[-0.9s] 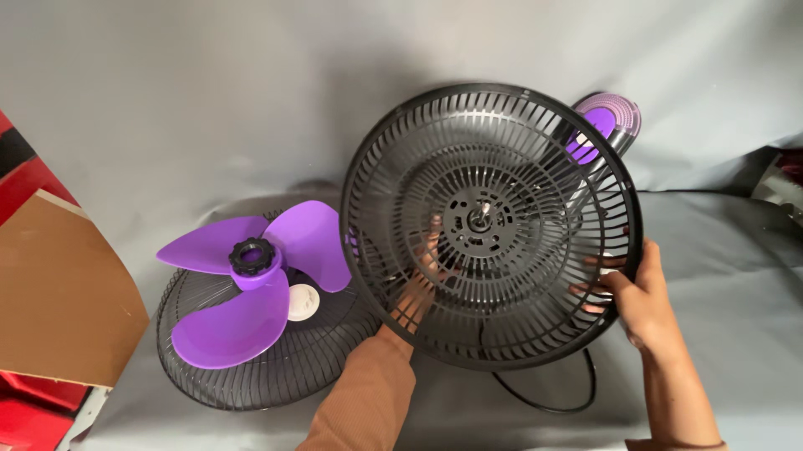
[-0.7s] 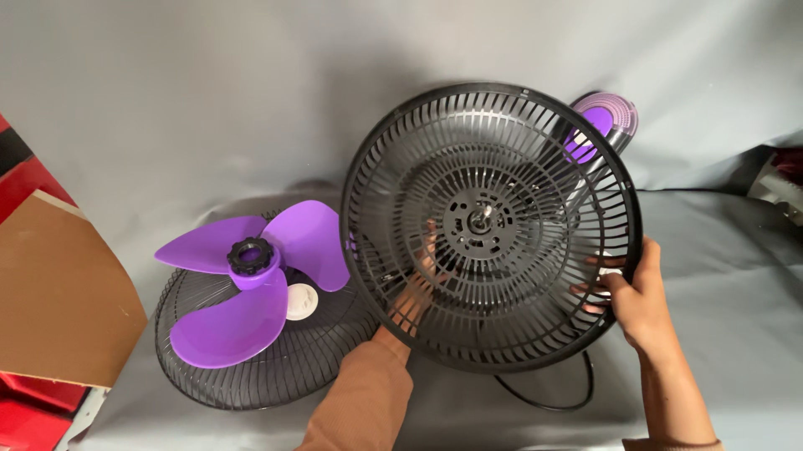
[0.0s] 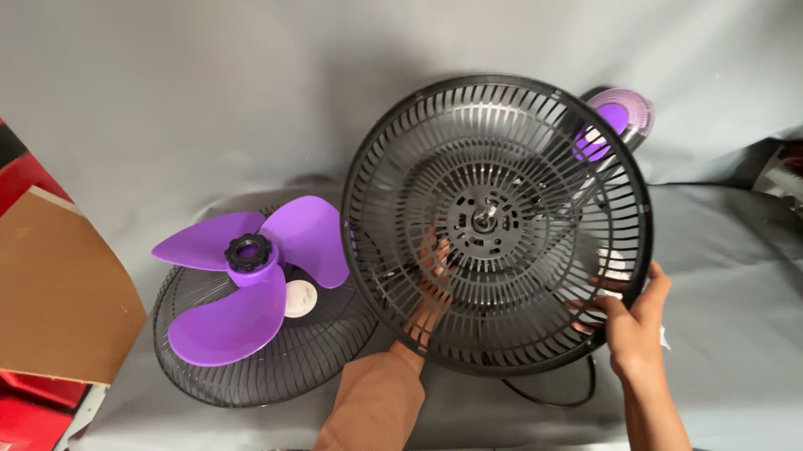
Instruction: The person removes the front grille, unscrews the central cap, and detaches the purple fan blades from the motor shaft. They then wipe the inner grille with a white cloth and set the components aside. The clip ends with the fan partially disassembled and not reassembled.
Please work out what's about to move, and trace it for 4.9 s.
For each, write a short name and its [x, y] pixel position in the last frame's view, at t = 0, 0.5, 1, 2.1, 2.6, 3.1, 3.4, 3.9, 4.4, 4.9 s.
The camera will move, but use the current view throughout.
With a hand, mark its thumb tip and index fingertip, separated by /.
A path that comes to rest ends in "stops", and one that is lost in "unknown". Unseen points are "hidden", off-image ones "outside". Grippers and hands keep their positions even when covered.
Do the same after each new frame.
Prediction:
black plastic rear fan grille: [494, 225] [485, 214] [494, 217] [506, 236] [492, 218] [491, 208] [494, 215] [493, 210] stops
black and purple fan body: [600, 139] [590, 137] [593, 130] [625, 157] [617, 145] [624, 147] [632, 150] [622, 146] [604, 143] [604, 143]
left hand: [461, 257]/[468, 246] [457, 252]/[464, 243] [450, 294]/[446, 295] [395, 410]/[380, 417] [435, 327]/[428, 328] [449, 256]/[450, 254] [444, 243]/[448, 240] [446, 232]/[452, 227] [382, 240]/[415, 226] [434, 227]/[386, 186]
right hand: [606, 296]/[641, 256] [546, 271]/[543, 232] [498, 277]/[485, 197] [637, 200]/[640, 155] [626, 187]/[632, 143] [635, 211]/[629, 171] [631, 219]/[616, 190] [500, 262]/[487, 211] [496, 273]/[475, 224] [501, 270]/[480, 224]

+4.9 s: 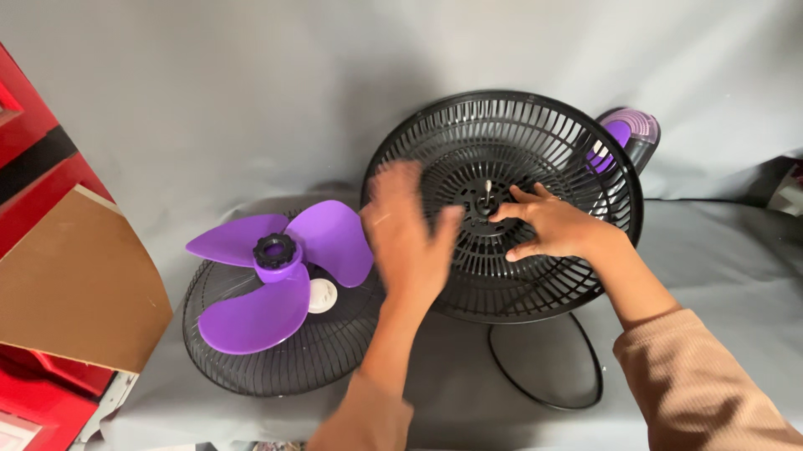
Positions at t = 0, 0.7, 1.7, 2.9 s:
black plastic locking nut: [275, 251] [275, 251] [280, 227] [496, 203]
left hand: [450, 219]/[408, 181] [502, 230]/[466, 173] [497, 259]/[460, 188] [490, 261]/[456, 184]
right hand: [510, 263]/[491, 221] [354, 249]/[333, 233] [259, 247]/[234, 208] [496, 227]/[483, 157]

